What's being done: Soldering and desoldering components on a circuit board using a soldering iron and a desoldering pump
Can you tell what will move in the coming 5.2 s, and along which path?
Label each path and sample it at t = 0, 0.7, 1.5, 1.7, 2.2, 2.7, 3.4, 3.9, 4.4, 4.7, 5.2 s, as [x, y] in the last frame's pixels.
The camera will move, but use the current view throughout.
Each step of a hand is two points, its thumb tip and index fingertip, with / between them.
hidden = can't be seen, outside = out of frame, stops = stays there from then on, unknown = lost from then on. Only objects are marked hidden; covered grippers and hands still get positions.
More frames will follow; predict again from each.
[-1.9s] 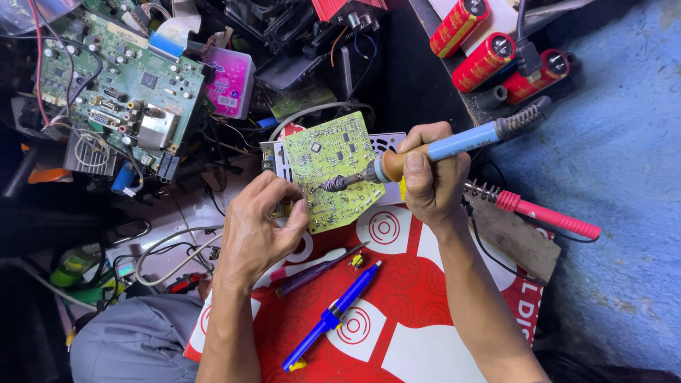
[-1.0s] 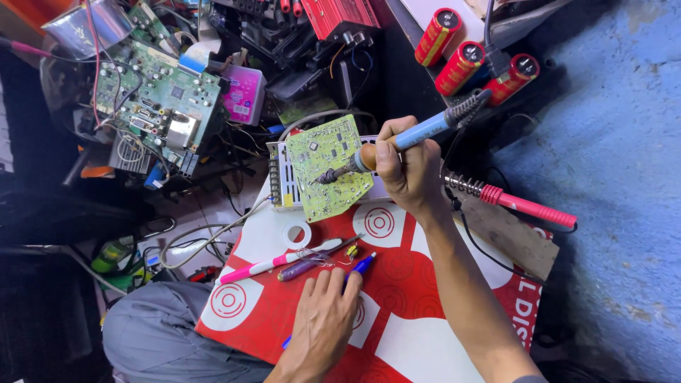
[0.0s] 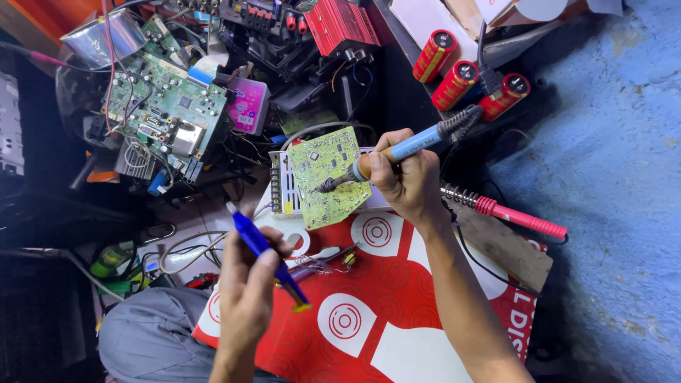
soldering iron with light blue handle: [394, 153] [395, 152] [393, 155] [394, 155] [393, 155] [393, 155] [393, 157] [394, 181] [412, 211] [411, 206] [408, 223]
blue and yellow desoldering pump: [268, 256] [290, 298] [221, 220] [217, 213] [224, 204] [214, 198] [195, 217] [204, 135] [209, 144] [170, 148] [176, 156]
left hand: [268, 256]/[251, 214] [287, 314]/[314, 266] [227, 217]/[237, 215] [231, 222]/[232, 202] [226, 218]/[236, 181] [227, 211]/[227, 188] [211, 220]/[223, 201] [218, 128]/[217, 119] [229, 145]/[226, 132] [205, 151]/[200, 148] [184, 155]/[207, 163]
right hand: [376, 154]/[376, 161] [375, 156]/[379, 166] [375, 157]/[377, 163] [374, 158]/[377, 167] [375, 156]/[378, 156] [373, 154]/[375, 155] [374, 156]/[376, 158] [374, 180]/[381, 172] [397, 203]/[410, 197] [396, 202]/[408, 194] [390, 221]/[400, 209]

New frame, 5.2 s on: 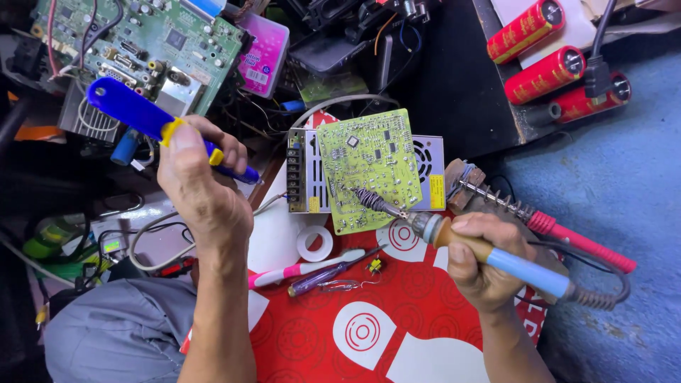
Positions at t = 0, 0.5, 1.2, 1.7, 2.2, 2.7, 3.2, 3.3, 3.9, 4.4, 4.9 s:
soldering iron with light blue handle: [479, 250] [465, 273] [471, 270] [471, 268] [432, 300] [432, 299] [423, 305] [424, 305] [423, 306] [418, 310] [414, 312]
blue and yellow desoldering pump: [173, 131] [224, 136] [233, 130] stops
left hand: [186, 131]/[216, 141] [255, 134]/[256, 140] [267, 130]/[261, 127] [268, 130]/[260, 128] [267, 131]/[260, 131] [269, 130]/[261, 127] stops
right hand: [458, 246]/[465, 227] [435, 268]/[455, 250] [446, 266]/[461, 247] [450, 263]/[464, 247] [413, 295]/[424, 286] [411, 292]/[422, 279] [403, 299]/[410, 283] [405, 298]/[414, 285] [404, 300]/[414, 288] [399, 301]/[406, 290] [396, 304]/[404, 291]

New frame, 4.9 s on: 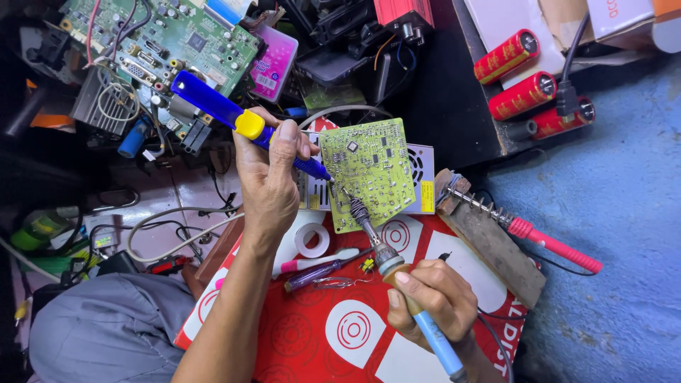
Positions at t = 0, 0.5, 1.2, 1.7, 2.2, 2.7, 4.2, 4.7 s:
soldering iron with light blue handle: [410, 298] [402, 310] [408, 305] [410, 306] [413, 308] stops
blue and yellow desoldering pump: [252, 127] [254, 129] [254, 130] [261, 132] [268, 135] [268, 136] [271, 137] [272, 144]
left hand: [288, 128]/[278, 125] [290, 131]/[278, 126] [282, 126]/[276, 132] [280, 127]/[275, 126] [286, 129]/[282, 134] [281, 129]/[279, 133] [291, 132]/[286, 133] [293, 136]/[287, 137]
right hand: [393, 291]/[400, 278] [385, 297]/[388, 286] [390, 293]/[396, 282] [392, 293]/[396, 283] [393, 289]/[400, 281] [395, 290]/[401, 282] [393, 290]/[402, 283] [399, 286]/[407, 283]

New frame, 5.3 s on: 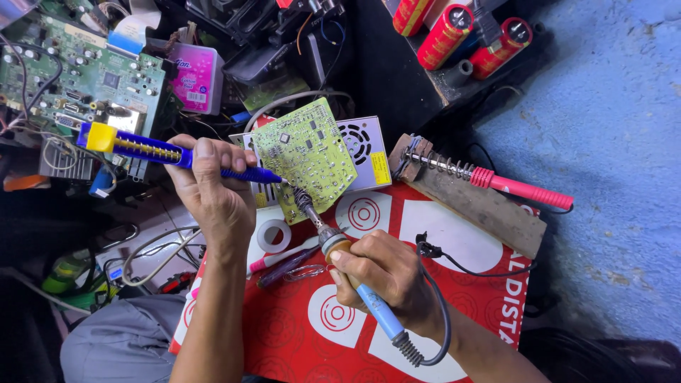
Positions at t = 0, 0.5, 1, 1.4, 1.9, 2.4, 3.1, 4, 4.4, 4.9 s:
soldering iron with light blue handle: [355, 278] [359, 275] [364, 267] [361, 270] [362, 269] [361, 268] [360, 269] [356, 274] stops
blue and yellow desoldering pump: [181, 156] [123, 168] [107, 168] [106, 167] [116, 167] [119, 161] [131, 149] [168, 156] [173, 156] [183, 162]
left hand: [205, 144]/[193, 146] [74, 203]/[159, 161] [124, 161]/[147, 170] [125, 160]/[138, 160] [137, 158]/[140, 156] [130, 153]/[135, 152] [146, 141]/[154, 147] [197, 149]/[187, 148] [203, 148]/[198, 149] [223, 154]/[214, 153]
right hand: [336, 264]/[338, 260] [340, 262]/[343, 256] [346, 260]/[347, 247] [343, 263]/[342, 250] [343, 261]/[344, 250] [343, 261]/[344, 250] [341, 261]/[342, 250] [338, 264]/[337, 256] stops

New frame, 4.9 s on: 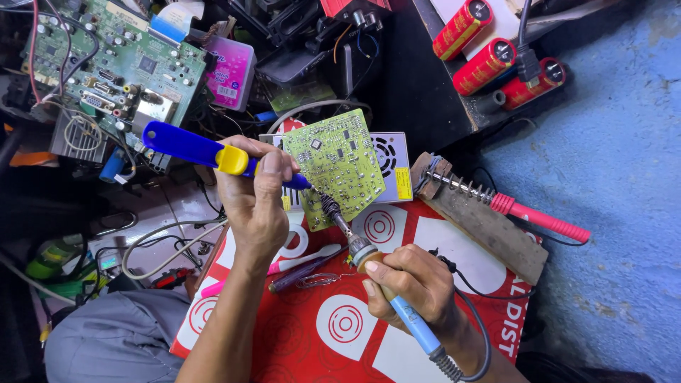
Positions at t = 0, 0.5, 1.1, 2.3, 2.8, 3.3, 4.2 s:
soldering iron with light blue handle: [388, 289] [388, 290] [386, 294] [435, 216] [431, 179] [434, 179] [430, 167]
blue and yellow desoldering pump: [230, 160] [234, 161] [213, 158] [212, 151] stops
left hand: [271, 157]/[261, 155] [275, 157]/[266, 157] [247, 150]/[246, 153] [244, 146]/[240, 148] [240, 146]/[232, 138] [242, 146]/[232, 138] [246, 142]/[235, 138]
right hand: [369, 275]/[371, 269] [370, 276]/[372, 269] [370, 280]/[372, 272] [426, 209]/[417, 200] [414, 162]/[409, 166] [421, 158]/[411, 169] [408, 157]/[411, 163]

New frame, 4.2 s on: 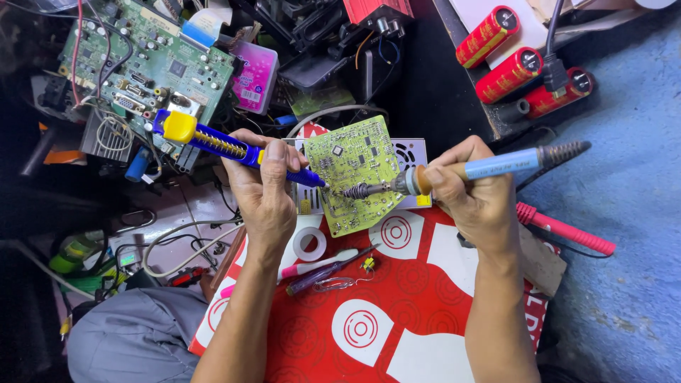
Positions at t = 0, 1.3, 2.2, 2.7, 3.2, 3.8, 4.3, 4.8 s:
soldering iron with light blue handle: [455, 173] [396, 305] [372, 314] [369, 314] [369, 312] [373, 311] stops
left hand: [275, 145]/[264, 141] [282, 145]/[270, 140] [285, 145]/[278, 146] stops
right hand: [434, 164]/[436, 169] [376, 302]/[385, 287] [365, 301]/[356, 302] [358, 305]/[354, 301] [357, 309]/[355, 303] [359, 310]/[361, 303] stops

